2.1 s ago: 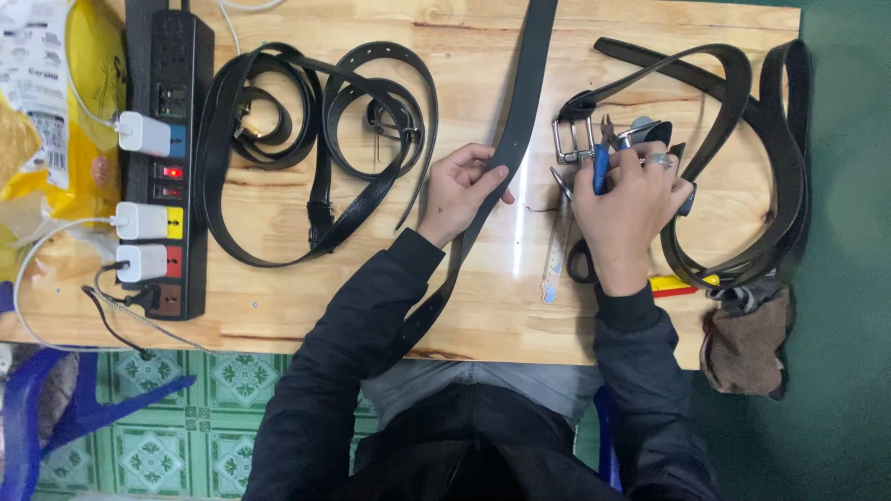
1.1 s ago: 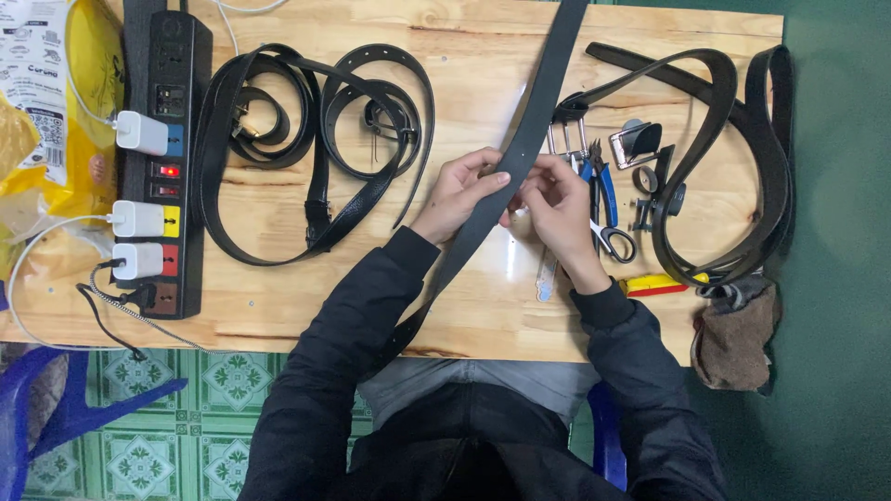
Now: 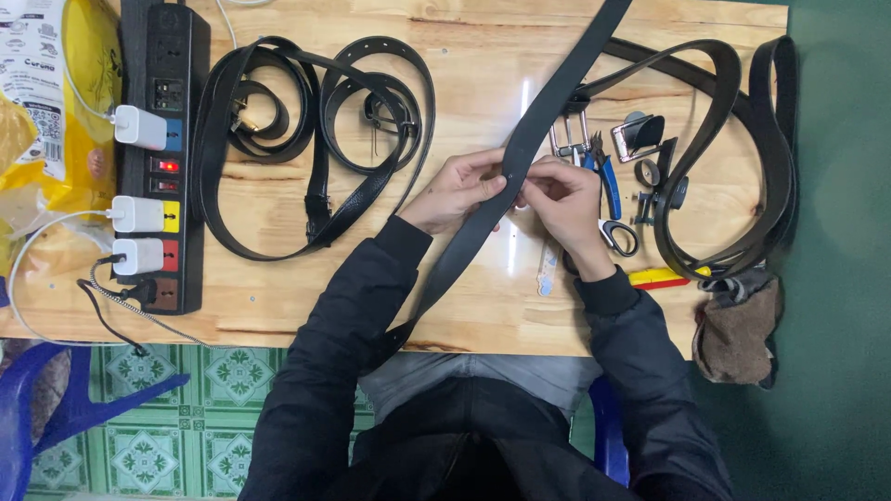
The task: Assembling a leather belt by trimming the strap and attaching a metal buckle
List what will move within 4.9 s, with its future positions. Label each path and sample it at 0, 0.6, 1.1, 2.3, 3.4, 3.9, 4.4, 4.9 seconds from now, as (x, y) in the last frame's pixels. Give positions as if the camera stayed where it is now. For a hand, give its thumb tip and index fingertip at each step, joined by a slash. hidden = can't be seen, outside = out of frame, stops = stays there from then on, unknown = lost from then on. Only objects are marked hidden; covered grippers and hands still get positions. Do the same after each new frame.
left hand: (511, 183)/(527, 151) (512, 182)/(528, 150) (511, 182)/(527, 150) (512, 178)/(518, 157) (516, 180)/(523, 163) (521, 186)/(526, 175) (518, 179)/(524, 168) (509, 173)/(518, 160)
right hand: (518, 181)/(514, 174) (517, 183)/(513, 174) (521, 181)/(512, 174) (517, 177)/(516, 171) (518, 181)/(517, 176) (521, 190)/(514, 180) (529, 179)/(522, 176) (524, 180)/(534, 177)

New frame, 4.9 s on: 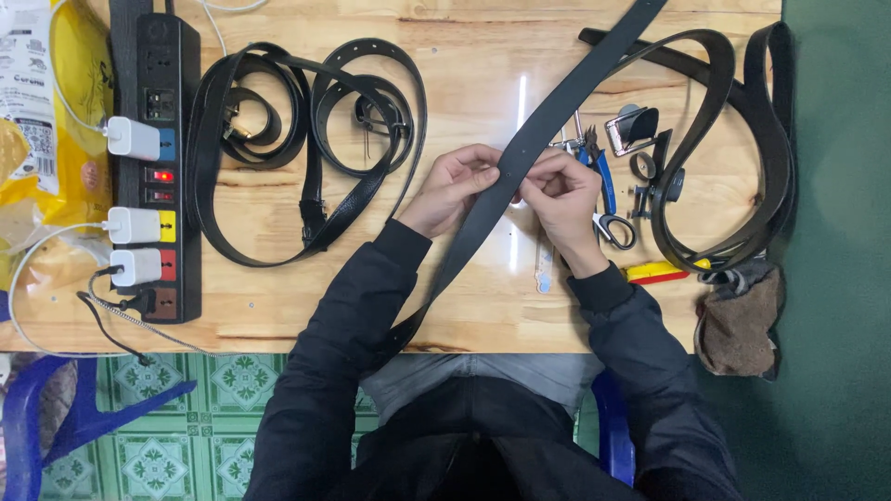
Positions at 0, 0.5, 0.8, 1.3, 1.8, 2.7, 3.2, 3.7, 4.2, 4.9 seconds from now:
black leather strap with printed lettering: (512, 170) (512, 157) (515, 155) (514, 157) (508, 158) (486, 152) stops
blue-handled cutting pliers: (594, 161) (594, 161) (594, 161) (594, 161) (582, 166) (527, 176) stops
left hand: (500, 172)/(509, 159) (498, 160)/(509, 141) (500, 161)/(512, 144) (500, 162)/(511, 145) (493, 160)/(507, 144) (471, 148)/(476, 130) stops
right hand: (517, 179)/(526, 175) (631, 119)/(631, 120) (647, 139)/(648, 133) (646, 156)/(641, 160) (563, 176)/(598, 184) (513, 185)/(527, 143) (509, 178)/(519, 145) (512, 176)/(519, 149) (507, 172)/(518, 153) (507, 169)/(521, 143)

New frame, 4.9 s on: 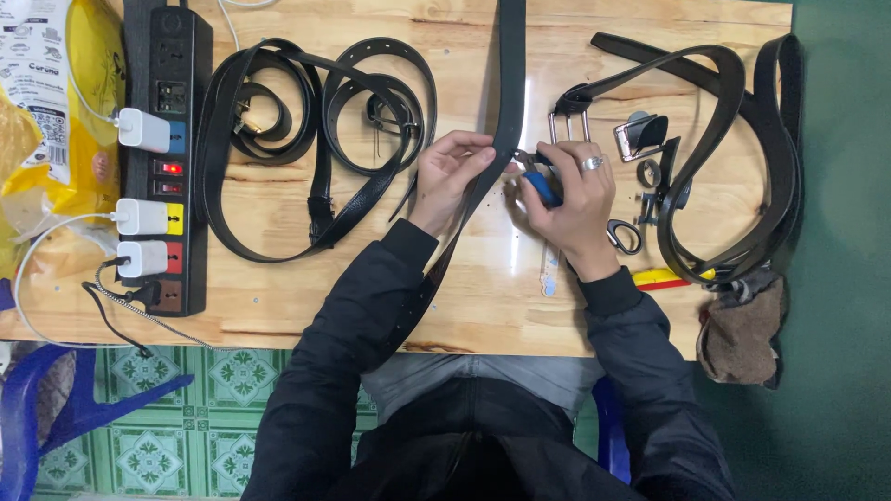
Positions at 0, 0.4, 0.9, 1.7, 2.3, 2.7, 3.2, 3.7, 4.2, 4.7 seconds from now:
blue-handled cutting pliers: (539, 175) (529, 182) (526, 186) (523, 185) (530, 182) (536, 184) (545, 179) (531, 183) (551, 211) (521, 218)
left hand: (493, 150)/(488, 137) (492, 150)/(487, 137) (495, 151)/(487, 133) (493, 150)/(488, 133) (492, 149)/(492, 132) (499, 156)/(498, 137) (497, 156)/(495, 134) (493, 156)/(491, 134) (494, 150)/(499, 126) (497, 163)/(506, 144)
right hand: (521, 172)/(537, 147) (510, 179)/(528, 151) (508, 182)/(528, 157) (507, 186)/(525, 163) (511, 181)/(529, 150) (515, 177)/(533, 157) (523, 178)/(545, 146) (513, 180)/(532, 150) (550, 185)/(532, 202) (508, 205)/(481, 219)

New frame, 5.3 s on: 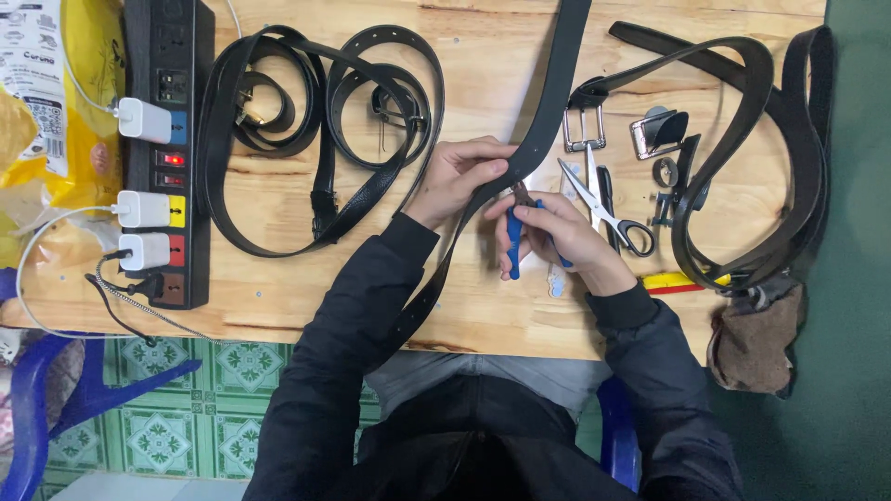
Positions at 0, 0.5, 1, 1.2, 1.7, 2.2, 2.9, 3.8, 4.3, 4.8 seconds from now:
right hand: (517, 209)/(487, 213) (520, 207)/(487, 216) (523, 204)/(488, 214) (522, 203)/(489, 215) (524, 194)/(496, 209) (525, 199)/(487, 205) (528, 195)/(492, 196) (524, 196)/(492, 203) (525, 197)/(488, 202) (530, 194)/(500, 207)

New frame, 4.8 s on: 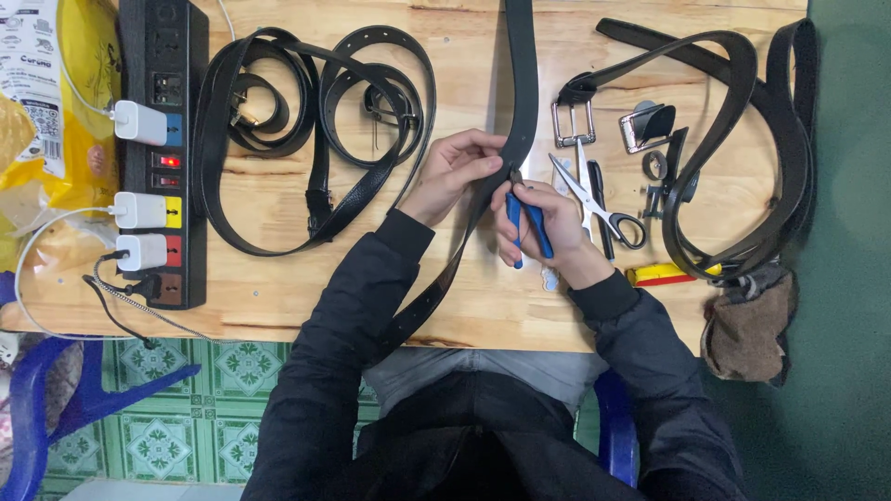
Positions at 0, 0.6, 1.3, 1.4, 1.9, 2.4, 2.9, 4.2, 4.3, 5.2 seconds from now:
black leather strap with printed lettering: (511, 159) (519, 172) (522, 181) (522, 182) (520, 185) (517, 182) (508, 165) (496, 161) (495, 166) (511, 176)
blue-handled cutting pliers: (523, 212) (530, 221) (532, 225) (532, 225) (536, 227) (537, 226) (554, 200) (567, 171) stops
left hand: (501, 162)/(507, 139) (509, 175)/(520, 158) (509, 184)/(520, 170) (510, 186)/(520, 172) (507, 188)/(518, 178) (507, 183)/(518, 169) (504, 173)/(510, 125) (485, 168)/(506, 131) (490, 171)/(507, 128) (508, 201)/(516, 127)
right hand: (520, 187)/(491, 201) (517, 209)/(501, 226) (516, 214)/(501, 233) (516, 216)/(500, 233) (512, 217)/(519, 245) (520, 219)/(511, 240) (541, 192)/(507, 201) (566, 155)/(532, 154) (566, 155)/(532, 154) (517, 173)/(518, 158)

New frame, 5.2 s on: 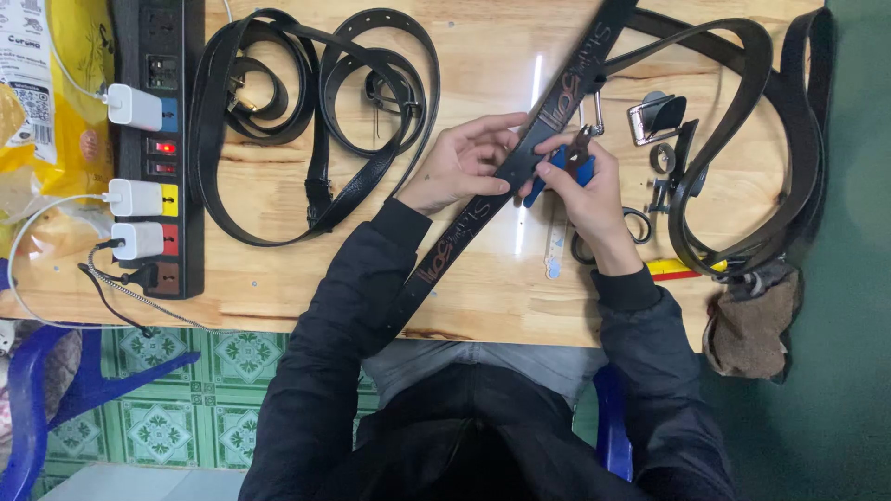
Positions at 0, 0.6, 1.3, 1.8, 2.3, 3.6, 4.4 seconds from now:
black leather strap with printed lettering: (518, 167) (519, 164) (494, 161) (482, 168) stops
blue-handled cutting pliers: (569, 163) (571, 159) (554, 275) (513, 253) (503, 243) stops
silver metal buckle: (653, 121) (653, 121) (653, 121) (653, 121) (653, 121) (637, 139) (710, 115)
left hand: (514, 193)/(524, 117) (515, 186)/(525, 130) (497, 160)/(495, 138) (486, 161)/(489, 145) stops
right hand: (524, 165)/(526, 149) (535, 160)/(540, 143) (551, 295)/(569, 249) (496, 264)/(513, 248) (485, 248)/(499, 239) (629, 180)/(631, 127) (697, 150)/(707, 107)

